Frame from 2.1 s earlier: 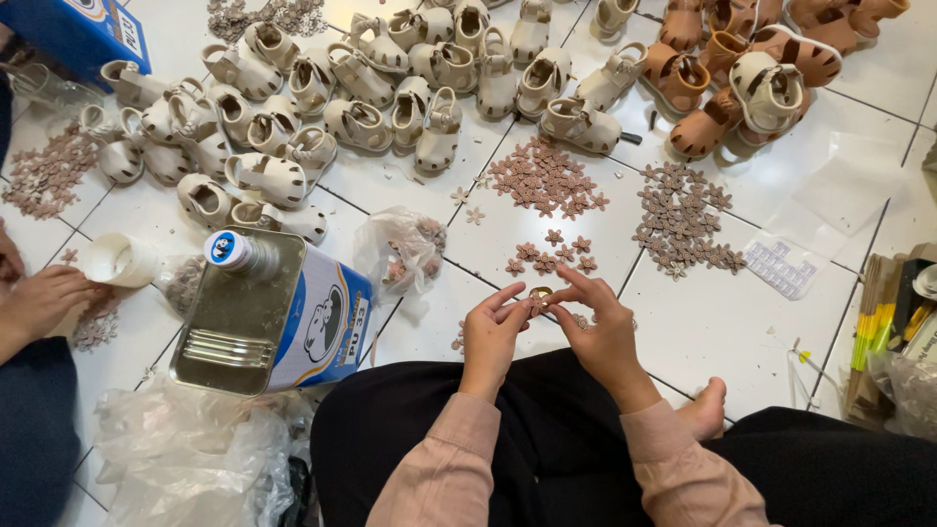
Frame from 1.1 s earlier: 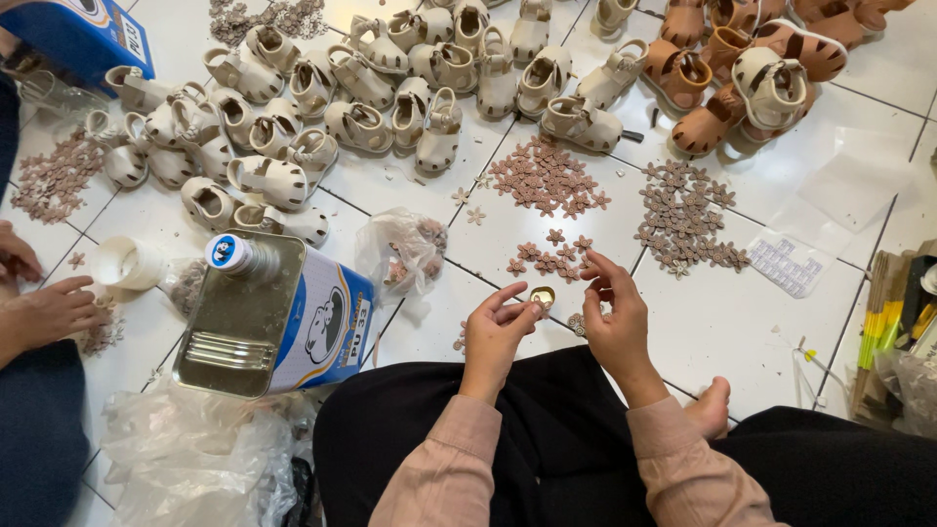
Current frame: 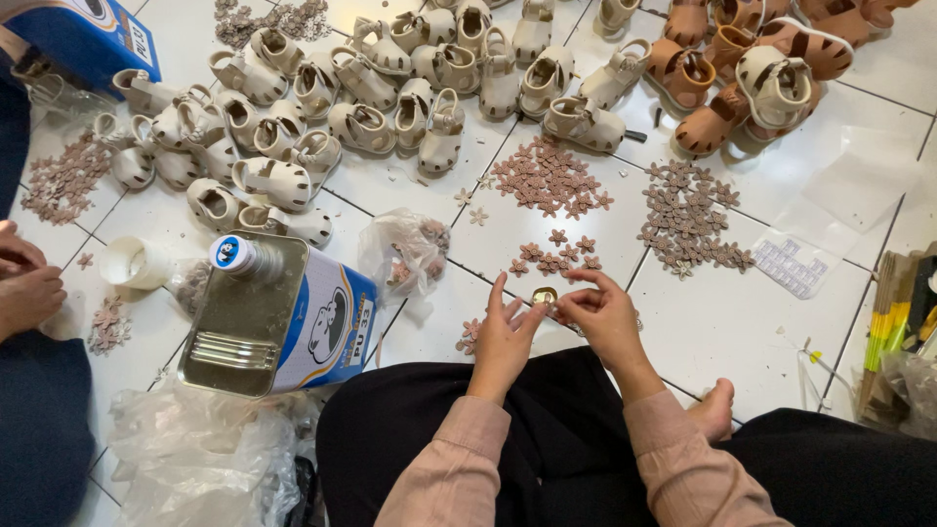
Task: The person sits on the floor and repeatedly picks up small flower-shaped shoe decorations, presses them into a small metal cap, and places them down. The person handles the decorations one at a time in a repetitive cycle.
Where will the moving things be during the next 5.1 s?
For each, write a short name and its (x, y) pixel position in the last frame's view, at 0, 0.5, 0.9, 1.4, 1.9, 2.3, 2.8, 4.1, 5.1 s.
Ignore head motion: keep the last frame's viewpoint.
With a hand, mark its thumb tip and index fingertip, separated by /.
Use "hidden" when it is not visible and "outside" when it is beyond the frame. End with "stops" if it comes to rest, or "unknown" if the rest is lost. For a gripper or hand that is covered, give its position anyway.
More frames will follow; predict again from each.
small pink flower decoration: hidden hidden hidden hidden (494, 290) (504, 308) (521, 305) (515, 302) (527, 306)
left hand: (541, 308)/(503, 278) (468, 289)/(477, 281) (505, 312)/(494, 296) (497, 282)/(501, 275) (482, 294)/(486, 283) (493, 315)/(496, 305) (515, 305)/(512, 288) (507, 305)/(508, 287) (517, 307)/(517, 291)
right hand: (558, 297)/(565, 270) (590, 292)/(596, 270) (555, 312)/(540, 292) (556, 309)/(536, 294) (569, 307)/(546, 288) (568, 318)/(545, 296) (578, 314)/(552, 294) (558, 328)/(516, 304) (597, 305)/(593, 275)

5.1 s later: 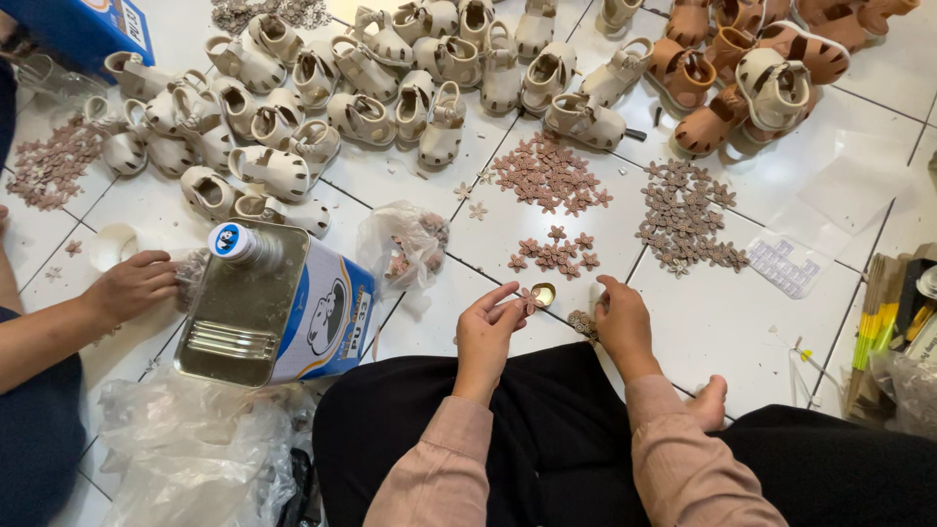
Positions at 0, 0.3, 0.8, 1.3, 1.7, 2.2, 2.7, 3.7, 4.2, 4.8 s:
left hand: (518, 301)/(518, 285) (520, 302)/(519, 285) (523, 301)/(522, 282) (522, 300)/(523, 282) (514, 297)/(516, 278) (517, 298)/(508, 276) (537, 308)/(523, 281) (483, 313)/(476, 307) (474, 305)/(474, 290) (476, 301)/(473, 284)
right hand: (597, 300)/(593, 271) (595, 298)/(595, 263) (549, 300)/(563, 264) (536, 305)/(547, 272) (554, 307)/(551, 273) (581, 298)/(576, 266) (550, 304)/(553, 273) (573, 297)/(565, 275) (559, 308)/(540, 289) (561, 310)/(540, 289)

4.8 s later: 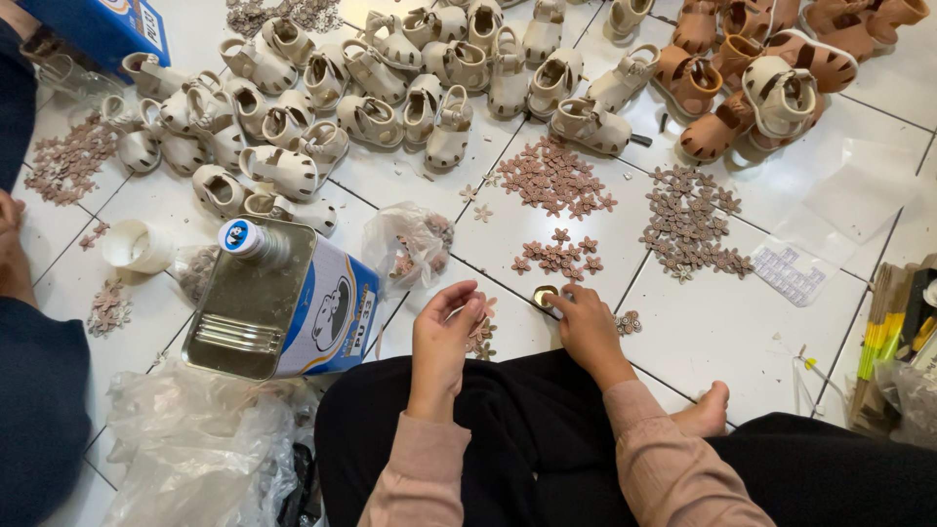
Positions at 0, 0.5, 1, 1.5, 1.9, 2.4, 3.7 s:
small pink flower decoration: (486, 305) (478, 308) (513, 307) (520, 298) (513, 301) (511, 299) (527, 298)
left hand: (478, 301)/(476, 284) (472, 303)/(476, 292) (505, 310)/(509, 300) (508, 303)/(492, 278) (504, 303)/(489, 277) (504, 302)/(489, 278) (515, 303)/(499, 278)
right hand: (562, 312)/(543, 291) (575, 305)/(550, 283) (577, 306)/(556, 280) (568, 320)/(537, 294) (550, 324)/(516, 295) (554, 326)/(511, 296) (576, 313)/(569, 285)

